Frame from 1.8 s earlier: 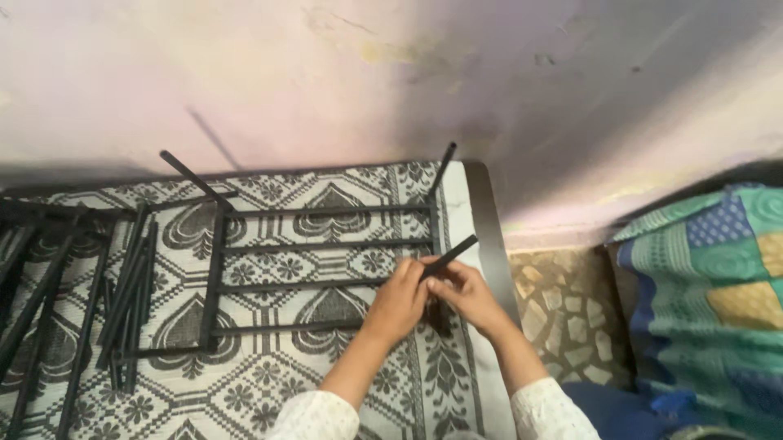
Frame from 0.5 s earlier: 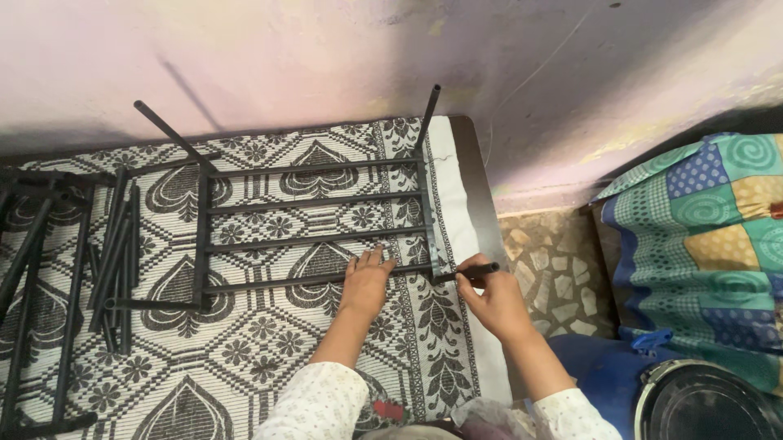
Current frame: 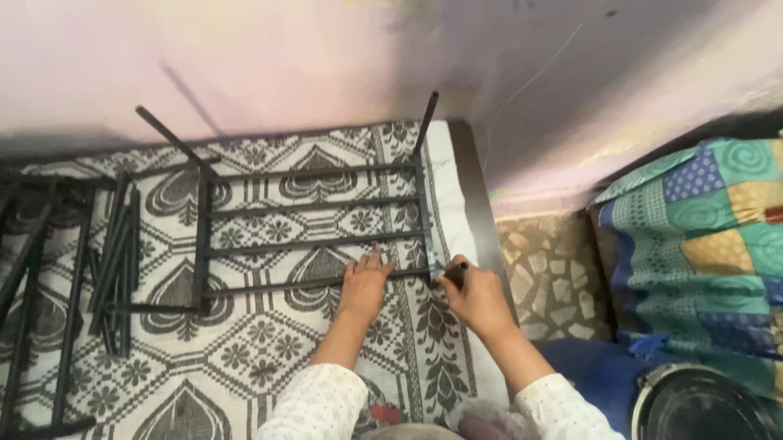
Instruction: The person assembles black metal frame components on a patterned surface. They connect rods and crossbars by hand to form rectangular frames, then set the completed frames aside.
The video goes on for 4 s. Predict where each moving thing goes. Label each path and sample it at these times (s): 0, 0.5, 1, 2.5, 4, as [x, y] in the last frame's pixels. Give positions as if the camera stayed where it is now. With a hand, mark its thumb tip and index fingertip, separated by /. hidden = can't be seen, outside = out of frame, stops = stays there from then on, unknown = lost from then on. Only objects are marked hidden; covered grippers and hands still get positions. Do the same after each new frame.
short black metal rod: [453, 271] hidden hidden [477, 300] [477, 300]
black four-bar shelf frame: [20, 271] [20, 271] [105, 261] [197, 184] [370, 169]
left hand: [372, 283]/[392, 264] [299, 244]/[296, 229] outside outside [152, 192]/[152, 171]
right hand: [442, 278]/[452, 275] [355, 251]/[378, 199] [37, 381]/[29, 347] [258, 170]/[283, 106] [497, 191]/[509, 151]

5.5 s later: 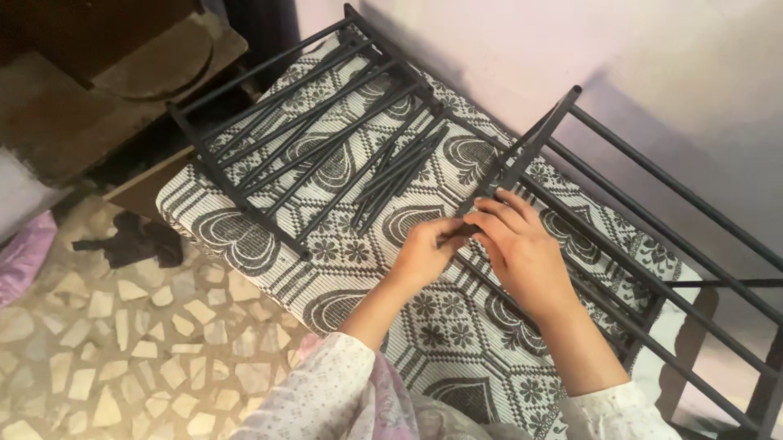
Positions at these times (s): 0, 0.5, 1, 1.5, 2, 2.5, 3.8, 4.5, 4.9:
black four-bar shelf frame: [655, 269] [645, 261] [651, 265] [653, 266] [643, 256] [646, 263] [666, 262] [637, 256] [619, 252]
left hand: [465, 239]/[469, 224] [469, 241]/[473, 226] [470, 244]/[475, 230] [469, 246]/[474, 232] [466, 244]/[473, 230] [474, 217]/[472, 246] [454, 223]/[467, 241] [463, 251]/[471, 245] [462, 255]/[472, 246]
right hand: [479, 238]/[470, 217] [480, 232]/[471, 208] [494, 235]/[468, 216] [504, 238]/[470, 223] [468, 237]/[466, 223] [477, 209]/[449, 195] [490, 223]/[486, 207] [481, 208]/[487, 207] [485, 211]/[479, 210]

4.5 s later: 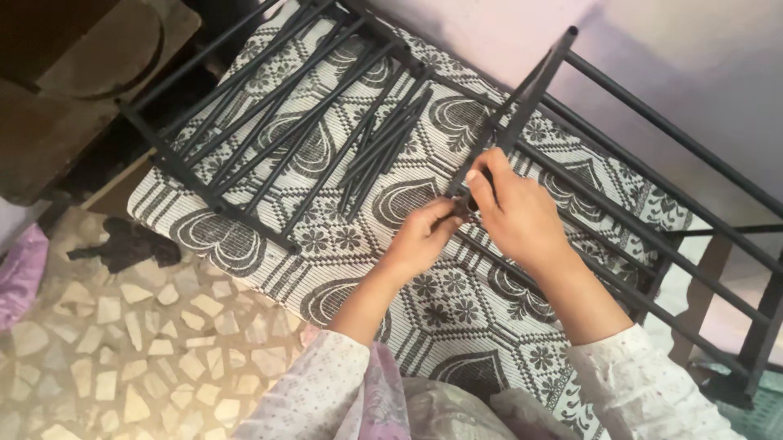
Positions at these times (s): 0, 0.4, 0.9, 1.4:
black four-bar shelf frame: [655, 214] [634, 212] [618, 205] [638, 210]
left hand: [459, 220]/[468, 212] [459, 224]/[468, 212] [467, 223]/[474, 209] [484, 210]/[482, 201]
right hand: [474, 175]/[480, 172] [478, 178]/[472, 177] [483, 180]/[478, 188] [484, 176]/[481, 172]

